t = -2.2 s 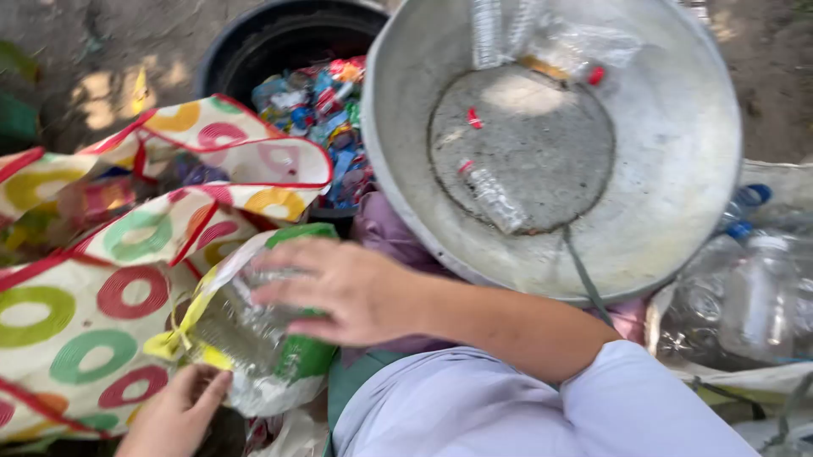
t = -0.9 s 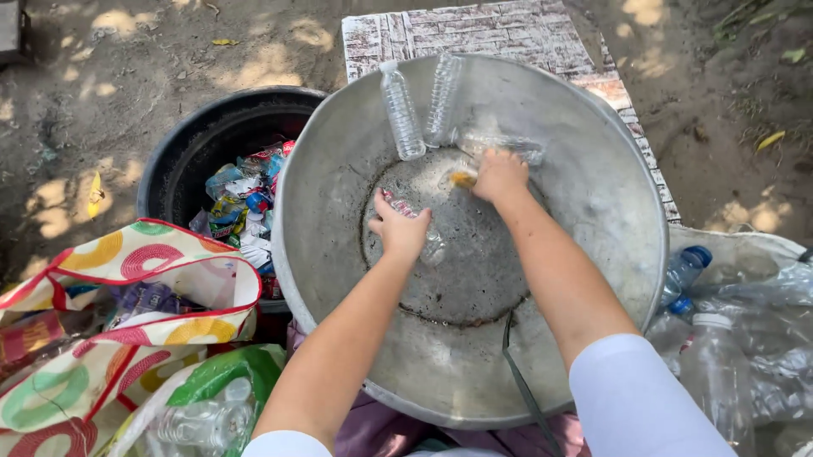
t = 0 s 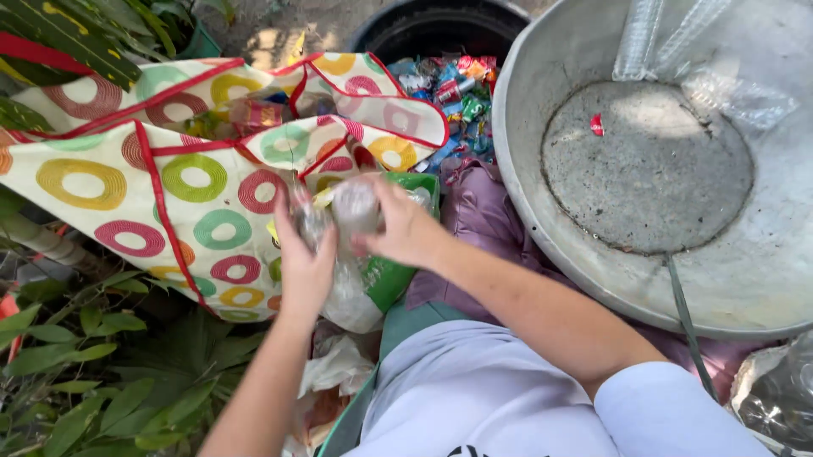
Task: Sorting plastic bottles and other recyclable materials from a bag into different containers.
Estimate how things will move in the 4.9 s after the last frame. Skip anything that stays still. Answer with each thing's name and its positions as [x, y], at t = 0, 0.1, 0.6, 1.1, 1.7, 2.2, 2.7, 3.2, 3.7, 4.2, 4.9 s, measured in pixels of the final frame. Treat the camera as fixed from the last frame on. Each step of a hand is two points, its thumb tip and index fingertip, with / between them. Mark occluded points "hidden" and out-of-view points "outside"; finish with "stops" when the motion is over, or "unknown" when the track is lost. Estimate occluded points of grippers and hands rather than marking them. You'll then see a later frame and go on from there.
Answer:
small clear bottle with red neck ring: [313, 226] [318, 260] hidden hidden hidden hidden hidden hidden hidden hidden hidden
small clear bottle with red cap: [356, 207] [349, 234] [333, 222] hidden hidden hidden hidden hidden hidden hidden hidden
clear ribbed bottle with white cap: [638, 34] [638, 34] [638, 34] [638, 34] [638, 34] [638, 34] [638, 34] [639, 22] [639, 28] outside [290, 204]
clear ribbed bottle without cap: [690, 32] [690, 32] [690, 32] [690, 32] [690, 32] [690, 32] [690, 32] [690, 32] [688, 38] outside [376, 217]
crumpled clear bottle: [739, 99] [739, 99] [739, 99] [739, 99] [739, 99] [739, 99] [739, 99] [712, 100] [698, 11] outside [340, 221]
white bottle cap: hidden hidden hidden hidden hidden hidden hidden outside outside [562, 22] [246, 153]
left hand: [331, 231]/[282, 189] [323, 248]/[289, 221] [315, 254]/[302, 230] [340, 253]/[319, 221] [333, 300]/[330, 259] [337, 282]/[336, 272] [573, 61]/outside [640, 43]/[623, 14] [636, 64]/[614, 31] outside [309, 224]/[291, 195]
right hand: [354, 247]/[351, 179] [358, 266]/[349, 212] [345, 250]/[334, 182] [348, 253]/[330, 210] [366, 280]/[361, 245] [366, 258]/[355, 220] [679, 65]/[701, 40] [724, 106]/[731, 105] [653, 66]/[665, 50] outside [373, 247]/[356, 193]

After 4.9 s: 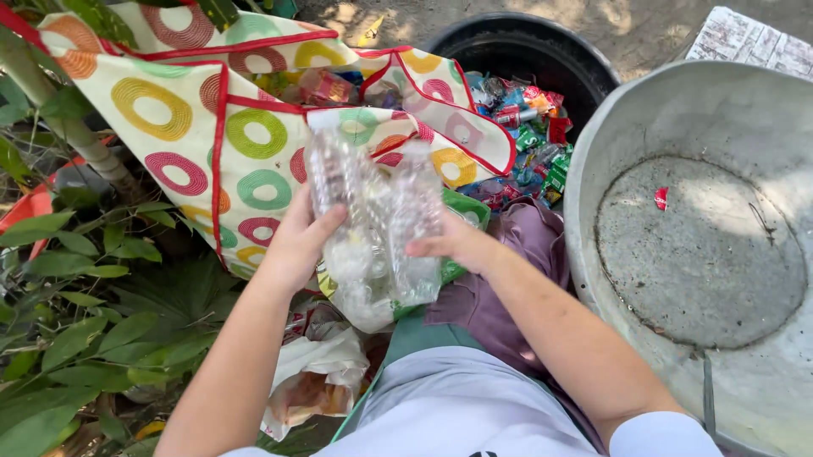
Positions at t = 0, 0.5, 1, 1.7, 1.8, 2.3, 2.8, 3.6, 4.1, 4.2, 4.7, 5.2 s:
clear ribbed bottle with white cap: [335, 184] [353, 240] [329, 227] [324, 237] [331, 229] [437, 234] [452, 242] [439, 261] [436, 293] [416, 287] [220, 317] [132, 316]
clear ribbed bottle without cap: [415, 222] [400, 212] [378, 191] [379, 191] [391, 195] [384, 181] stops
crumpled clear bottle: [379, 216] [417, 242] [387, 224] [397, 225] [399, 228] [390, 231] [380, 234] stops
white bottle cap: [323, 121] [327, 175] [300, 155] [283, 164] [300, 154] [469, 203] [484, 223] [471, 235] [467, 273] [467, 261] [441, 262] [437, 257]
left hand: [348, 210]/[336, 176] [354, 243]/[357, 222] [330, 228]/[339, 199] [349, 259]/[327, 198] [361, 253]/[337, 192] [440, 275]/[427, 212] [449, 280]/[439, 218] [447, 300]/[441, 240] [457, 330]/[439, 262] [438, 324]/[415, 259] [181, 315]/[211, 294] [80, 318]/[107, 290]
right hand: [403, 251]/[400, 193] [414, 242]/[409, 205] [422, 225]/[393, 176] [424, 249]/[394, 182] [420, 227]/[408, 184] [447, 221]/[458, 180] [453, 233]/[469, 203] [468, 254]/[471, 214] [493, 280]/[469, 272] [482, 270]/[466, 248] [456, 275]/[444, 244] [452, 276]/[433, 237]

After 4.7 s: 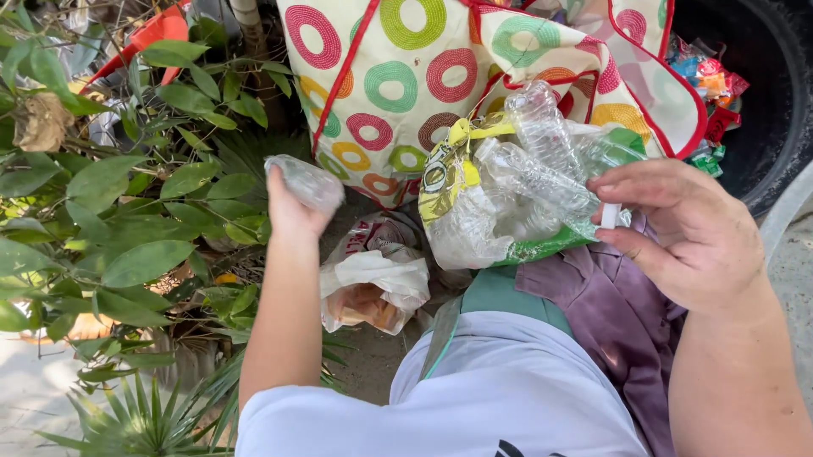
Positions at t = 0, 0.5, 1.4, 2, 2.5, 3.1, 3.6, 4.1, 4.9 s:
clear ribbed bottle with white cap: [306, 184] [245, 144] [554, 166] [594, 165] [547, 170] [557, 144] hidden hidden hidden
white bottle cap: [610, 216] [610, 208] [609, 171] [659, 168] [549, 153] [567, 133] hidden hidden hidden
left hand: [274, 167]/[301, 160] [201, 125]/[227, 111] [504, 208]/[539, 133] [546, 231]/[556, 120] [456, 198]/[453, 189] [515, 126]/[555, 133] unknown
right hand: [600, 238]/[612, 199] [597, 236]/[605, 186] [597, 180]/[601, 152] [628, 172]/[641, 148] [528, 157]/[552, 141] outside outside unknown

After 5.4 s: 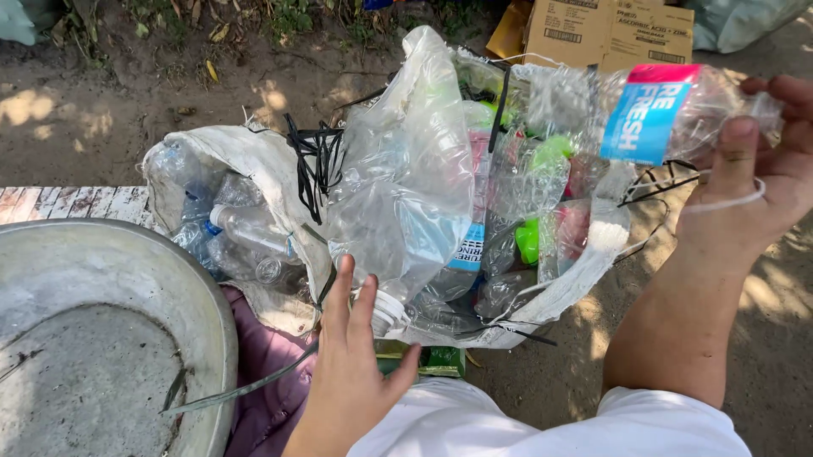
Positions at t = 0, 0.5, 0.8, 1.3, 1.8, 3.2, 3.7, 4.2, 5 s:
large crushed clear jug with white handle: [404, 184] [410, 255] [410, 255] [410, 255] [410, 255] [418, 230] hidden hidden hidden
clear bottle with pink and blue Refresh label: [648, 114] [267, 200] [109, 335] [73, 381] stops
clear bottle with blue label: hidden hidden hidden hidden hidden hidden hidden [364, 52] outside
left hand: [417, 349]/[371, 276] [185, 396]/[118, 270] [71, 405]/[1, 399] [103, 348]/[75, 295] [522, 286]/[508, 222] [532, 281]/[529, 268] unknown
right hand: [740, 118]/[787, 88] [368, 265]/[358, 237] [182, 391]/[156, 397] [226, 317]/[133, 307] [542, 237]/[550, 162] unknown

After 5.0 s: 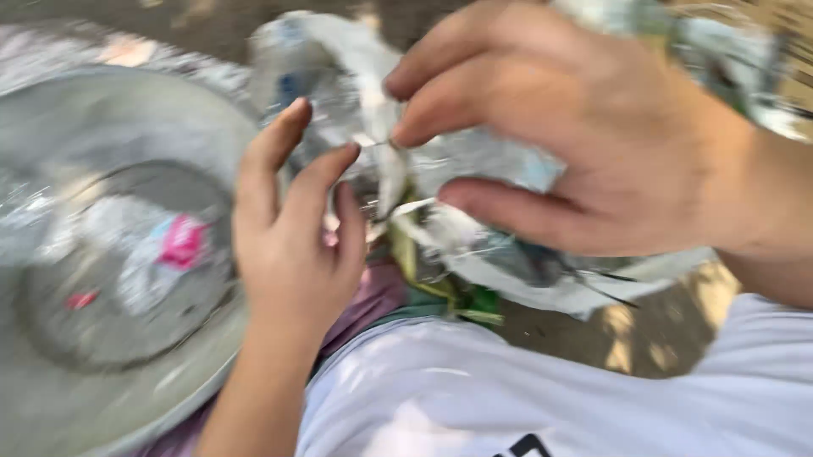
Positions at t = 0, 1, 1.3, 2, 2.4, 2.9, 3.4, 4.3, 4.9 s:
large crushed clear jug with white handle: hidden [478, 126] [488, 119] [524, 93] [524, 71] stops
green Mountain Dew bottle: hidden [610, 87] [627, 111] [619, 112] [636, 124] [789, 25] [289, 143] hidden hidden
flattened clear bottle with blue label: hidden hidden hidden [561, 153] [604, 137] [708, 60] [156, 180] hidden hidden
left hand: [348, 192]/[352, 154] [537, 173]/[508, 184] [541, 174]/[510, 169] [604, 161]/[569, 148] [642, 174]/[597, 97] [717, 179]/outside [221, 219]/[25, 148] [252, 190]/[239, 140] [653, 184]/[652, 137]
right hand: [466, 196]/[432, 142] [615, 124]/[639, 111] [613, 126]/[639, 140] [639, 62]/[610, 106] [647, 97]/[635, 79] [738, 150]/outside [265, 176]/[247, 145] [537, 99]/[536, 44] [671, 93]/[671, 71]

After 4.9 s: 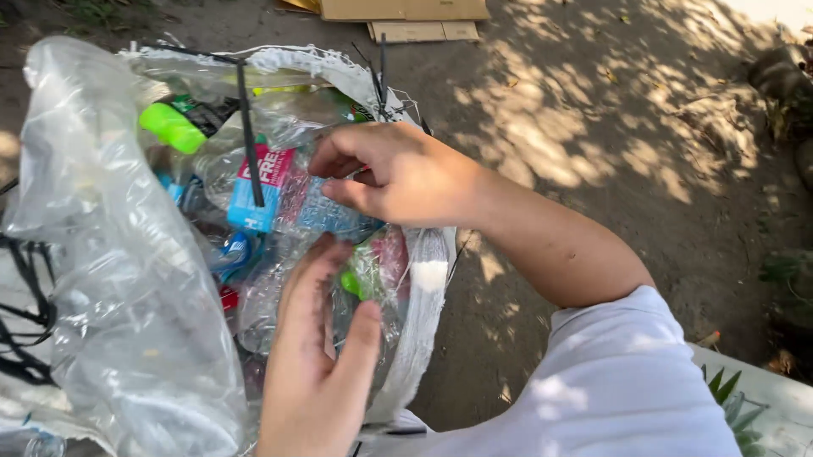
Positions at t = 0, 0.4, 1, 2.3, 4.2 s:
large crushed clear jug with white handle: [114, 260] [114, 260] [166, 317] outside [217, 278]
clear bottle with pink and blue Refresh label: [324, 206] [332, 203] [333, 218] hidden outside
left hand: [370, 322]/[346, 260] [318, 291]/[311, 261] [334, 272]/[290, 248] unknown
right hand: [337, 196]/[323, 174] [361, 221]/[358, 211] [335, 242]/[347, 186] unknown

